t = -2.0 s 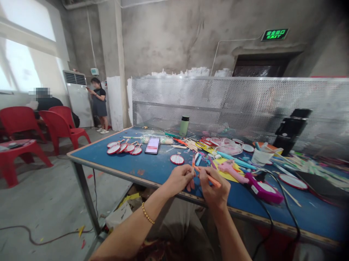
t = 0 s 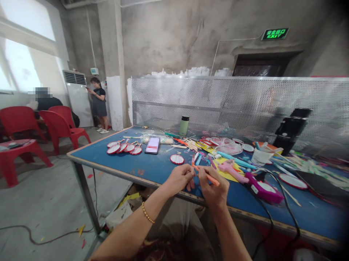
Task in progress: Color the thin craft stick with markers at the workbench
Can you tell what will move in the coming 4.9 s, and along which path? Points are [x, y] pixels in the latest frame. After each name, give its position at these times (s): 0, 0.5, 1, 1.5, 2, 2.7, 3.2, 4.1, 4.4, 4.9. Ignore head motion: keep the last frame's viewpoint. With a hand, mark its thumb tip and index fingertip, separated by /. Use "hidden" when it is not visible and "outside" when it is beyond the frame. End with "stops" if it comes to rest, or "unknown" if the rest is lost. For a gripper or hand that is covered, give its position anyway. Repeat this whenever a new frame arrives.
left hand: [198, 172]/[194, 177] [198, 172]/[194, 177] [198, 173]/[195, 177] [198, 172]/[195, 177] [198, 173]/[195, 177] [201, 180]/[197, 185] [202, 178]/[197, 183] [197, 174]/[194, 177] stops

